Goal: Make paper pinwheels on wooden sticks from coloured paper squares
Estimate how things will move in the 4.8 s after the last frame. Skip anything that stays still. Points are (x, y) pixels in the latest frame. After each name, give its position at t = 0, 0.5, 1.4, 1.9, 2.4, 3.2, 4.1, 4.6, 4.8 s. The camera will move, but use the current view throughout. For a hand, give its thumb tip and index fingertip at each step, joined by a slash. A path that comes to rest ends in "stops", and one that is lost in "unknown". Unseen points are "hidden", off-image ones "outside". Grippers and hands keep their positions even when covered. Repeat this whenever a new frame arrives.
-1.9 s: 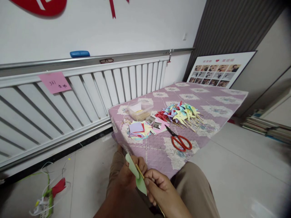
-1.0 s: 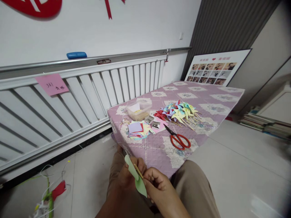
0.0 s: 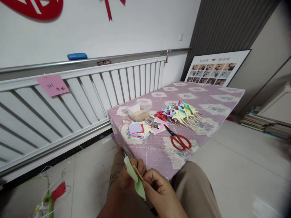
light green paper pinwheel on a wooden stick: (135, 177) (136, 177) (135, 176) (136, 174) (149, 160) (158, 157) (142, 171) stops
left hand: (136, 168)/(132, 172) (134, 167)/(133, 173) (136, 166)/(134, 172) (138, 166)/(136, 171) (149, 158)/(149, 156) (158, 155)/(157, 150) (145, 161)/(139, 164) (140, 159)/(137, 166) (144, 159)/(139, 166)
right hand: (140, 178)/(147, 187) (142, 178)/(146, 187) (145, 178)/(147, 187) (144, 177)/(148, 185) (150, 166)/(151, 171) (156, 165)/(159, 169) (150, 174)/(152, 183) stops

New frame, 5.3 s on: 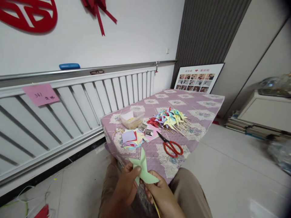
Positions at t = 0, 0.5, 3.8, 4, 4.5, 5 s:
light green paper pinwheel on a wooden stick: (143, 169) (142, 167) (172, 122) stops
left hand: (143, 167)/(142, 164) (142, 165)/(141, 164) (147, 161)/(149, 162) (146, 160)/(150, 161) (145, 159)/(148, 159) (144, 159)/(147, 159)
right hand: (142, 176)/(145, 182) (142, 175)/(143, 180) (189, 134)/(189, 133) (179, 137)/(178, 136) (159, 154)/(157, 152) (159, 155)/(156, 153)

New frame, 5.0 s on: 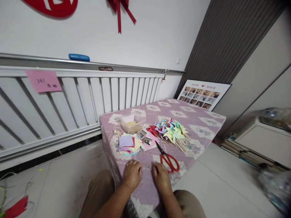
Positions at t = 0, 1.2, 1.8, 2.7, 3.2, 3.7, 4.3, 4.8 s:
lavender paper square: (126, 141) (128, 140) (127, 137) (145, 171) (144, 173) (147, 175) (149, 175) (141, 169)
left hand: (139, 169)/(142, 169) (124, 146)/(127, 142) (122, 141)/(124, 142) (135, 179)/(141, 177) (135, 179)/(140, 176) (137, 176)/(134, 165) (145, 175)/(144, 172) (138, 168)/(137, 166)
right hand: (154, 167)/(152, 164) (154, 166)/(153, 165) (155, 166)/(153, 164) (159, 165)/(158, 163) (156, 175)/(150, 175) (150, 175)/(149, 172) (153, 175)/(152, 170) (160, 170)/(159, 171)

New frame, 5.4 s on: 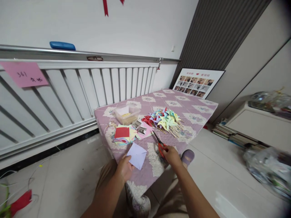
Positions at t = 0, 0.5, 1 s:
red-handled scissors: (161, 145) (157, 193) (150, 202)
right hand: (161, 149)/(164, 152) (156, 196)/(155, 183) (150, 205)/(147, 195)

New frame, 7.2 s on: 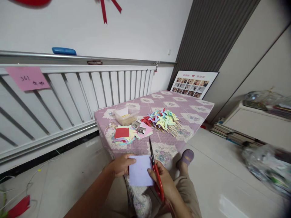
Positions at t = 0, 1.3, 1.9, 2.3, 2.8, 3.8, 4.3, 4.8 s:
lavender paper square: (141, 170) (137, 155) (136, 155) (136, 156) (136, 155) (136, 156) (136, 156) (141, 173)
red-handled scissors: (156, 170) (149, 189) (146, 192) (146, 187) (146, 187) (145, 188) (156, 189) (168, 190)
left hand: (137, 160)/(139, 161) (136, 154)/(134, 153) (135, 155)/(134, 153) (136, 155)/(136, 154) (136, 155)/(136, 154) (136, 156)/(136, 154) (135, 156)/(136, 154) (137, 171)/(139, 164)
right hand: (147, 168)/(148, 162) (165, 142)/(162, 141) (166, 139)/(164, 137) (165, 138)/(162, 137) unknown

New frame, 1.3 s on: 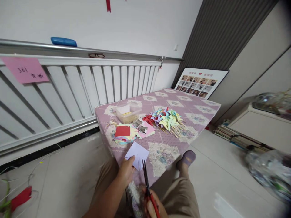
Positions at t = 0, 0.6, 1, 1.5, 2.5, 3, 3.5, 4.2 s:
lavender paper square: (137, 156) (137, 156) (137, 157) (137, 157) (137, 157) (137, 158) (141, 176) (150, 188)
red-handled scissors: (149, 194) (146, 196) (146, 191) (146, 192) (146, 192) (157, 194) (170, 196) (167, 194)
left hand: (137, 155)/(135, 153) (136, 156)/(135, 154) (137, 157)/(137, 154) (137, 157)/(137, 155) (136, 157)/(137, 155) (136, 157)/(136, 155) (138, 173)/(140, 167) (138, 178)/(145, 178)

